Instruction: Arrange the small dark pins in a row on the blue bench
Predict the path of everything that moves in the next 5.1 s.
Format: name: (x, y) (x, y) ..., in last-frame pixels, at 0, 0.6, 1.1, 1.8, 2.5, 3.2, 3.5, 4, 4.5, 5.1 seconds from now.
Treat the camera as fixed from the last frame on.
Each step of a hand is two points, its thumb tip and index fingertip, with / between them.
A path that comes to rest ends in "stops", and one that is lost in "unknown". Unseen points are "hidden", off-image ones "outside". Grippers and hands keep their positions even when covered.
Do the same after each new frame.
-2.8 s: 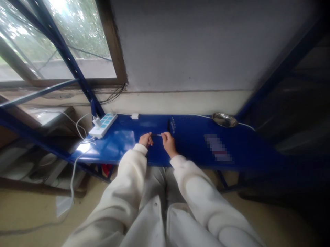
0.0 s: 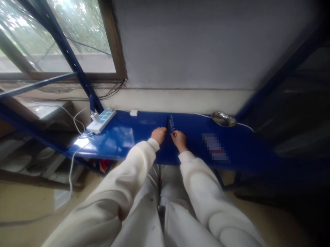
small dark pin: (168, 130) (170, 129) (170, 131) (166, 130) (139, 126) stops
small dark pin: hidden hidden hidden hidden hidden hidden hidden (167, 125) (166, 128) (158, 128)
left hand: (166, 133)/(167, 132) (168, 128)/(168, 126) (170, 133)/(171, 131) (167, 131)/(165, 130) (140, 128)/(139, 128) (141, 129)/(137, 129) (156, 129)/(156, 127) (167, 132)/(169, 129) (165, 132)/(165, 133) (156, 130)/(155, 129)
right hand: (172, 134)/(172, 134) (172, 134)/(172, 135) (172, 134)/(172, 136) (166, 132)/(166, 133) (170, 130)/(168, 128) (174, 131)/(174, 129) (173, 133)/(174, 131) (172, 133)/(173, 132) (172, 131)/(173, 131) (171, 131)/(171, 132)

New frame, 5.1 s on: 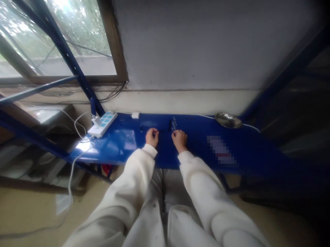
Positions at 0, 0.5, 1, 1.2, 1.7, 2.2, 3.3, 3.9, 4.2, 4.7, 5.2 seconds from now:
small dark pin: (160, 131) (162, 132) (165, 132) (166, 133) (167, 136) (168, 136) (150, 133) (145, 129) stops
left hand: (158, 133)/(158, 131) (159, 134)/(159, 132) (162, 135)/(164, 131) (164, 136)/(167, 132) (165, 137)/(166, 136) (166, 138)/(168, 136) (140, 131)/(142, 135) (141, 132)/(143, 136) (141, 132)/(143, 136) (141, 132)/(143, 136) (146, 132)/(147, 138)
right hand: (174, 134)/(174, 134) (170, 135)/(170, 137) (169, 135)/(170, 137) (169, 135)/(170, 136) (169, 137)/(169, 138) (168, 137)/(169, 138) (151, 135)/(152, 135) (146, 132)/(147, 132) (145, 132)/(146, 132) (145, 132)/(147, 132) (160, 127)/(159, 128)

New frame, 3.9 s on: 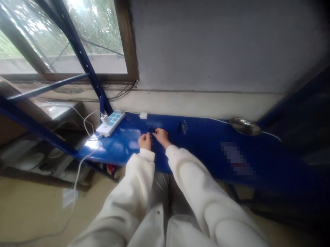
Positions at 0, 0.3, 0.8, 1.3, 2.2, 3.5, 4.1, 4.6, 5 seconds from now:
small dark pin: hidden hidden hidden hidden (180, 130) (169, 134) stops
thin silver rod: hidden hidden hidden hidden (184, 131) (183, 132) (179, 130) (179, 134) (178, 135)
left hand: (149, 133)/(151, 137) (149, 133)/(151, 137) (149, 133)/(151, 137) (155, 134)/(155, 140) (178, 136)/(180, 131) (167, 136)/(166, 135) stops
right hand: (154, 133)/(154, 133) (153, 133)/(154, 133) (153, 134)/(154, 133) (170, 130)/(168, 130) (187, 137)/(184, 137) (184, 138)/(181, 133) (181, 138)/(178, 137) (184, 133)/(183, 134) (183, 134)/(182, 135)

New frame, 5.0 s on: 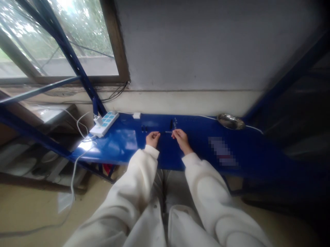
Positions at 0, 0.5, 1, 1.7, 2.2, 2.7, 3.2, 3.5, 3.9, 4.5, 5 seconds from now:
small dark pin: (162, 132) (166, 135) (165, 134) (156, 133) (151, 129) stops
small dark pin: hidden hidden hidden hidden hidden hidden hidden hidden (172, 125) (172, 125) (167, 131)
left hand: (160, 134)/(159, 133) (164, 136)/(162, 134) (164, 136)/(162, 133) (155, 132)/(153, 131) (145, 132)/(147, 134) (144, 133)/(149, 134) (144, 133)/(149, 134) (146, 132)/(151, 135) (169, 137)/(171, 127) (170, 132)/(172, 125) (166, 133)/(165, 133)
right hand: (174, 131)/(173, 132) (171, 133)/(171, 134) (169, 135)/(168, 135) (158, 135)/(158, 135) (152, 133)/(153, 133) (151, 133)/(152, 133) (152, 133)/(152, 132) (160, 129)/(159, 129) (180, 130)/(178, 129) (177, 133)/(175, 131) (174, 133)/(172, 129)

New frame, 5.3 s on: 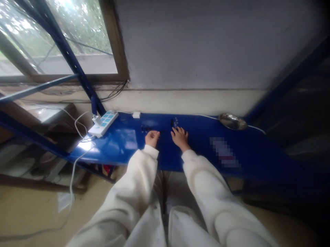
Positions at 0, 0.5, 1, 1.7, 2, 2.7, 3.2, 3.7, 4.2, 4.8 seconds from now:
small dark pin: (162, 132) (163, 132) (162, 132) (162, 132) (162, 132) (166, 134) (165, 134) (163, 135) (156, 129) (154, 130)
thin silver rod: (175, 126) (175, 127) (169, 128) (169, 131) (169, 131) (170, 133) hidden hidden hidden hidden
left hand: (160, 133)/(158, 133) (161, 133)/(158, 134) (161, 133)/(158, 133) (161, 133)/(158, 133) (161, 133)/(158, 134) (163, 134)/(161, 133) (164, 135)/(162, 134) (163, 134)/(161, 131) (145, 131)/(149, 133) (145, 131)/(150, 134)
right hand: (172, 132)/(172, 128) (172, 133)/(172, 129) (174, 130)/(174, 131) (174, 131)/(174, 131) (174, 131)/(174, 131) (171, 132)/(171, 133) (169, 135)/(167, 134) (164, 138)/(164, 136) (157, 132)/(158, 132) (155, 132)/(155, 132)

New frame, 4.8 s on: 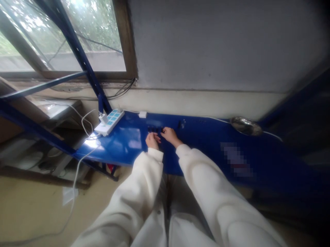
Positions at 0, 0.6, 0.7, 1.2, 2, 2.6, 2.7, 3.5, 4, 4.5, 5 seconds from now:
small dark pin: hidden (179, 126) (179, 126) (179, 126) (175, 134) (167, 136) (167, 135) (168, 134) (174, 137) (171, 135) (171, 135)
thin silver rod: hidden hidden hidden hidden hidden (182, 126) (182, 126) (177, 133) (177, 137) hidden hidden
left hand: (152, 131)/(157, 134) (178, 143)/(181, 139) (180, 142)/(183, 133) (182, 131)/(181, 123) (175, 137)/(174, 136) (168, 137)/(166, 138) (168, 137)/(166, 138) (167, 134)/(165, 134) (171, 138)/(169, 137) (169, 136)/(168, 133) (169, 135)/(168, 134)
right hand: (161, 133)/(161, 133) (183, 131)/(182, 131) (185, 131)/(184, 131) (185, 133)/(183, 131) (180, 132)/(180, 129) (179, 132)/(180, 127) (179, 132)/(180, 128) (183, 132)/(182, 133) (180, 134)/(179, 134) (174, 138)/(174, 137) (172, 137)/(174, 138)

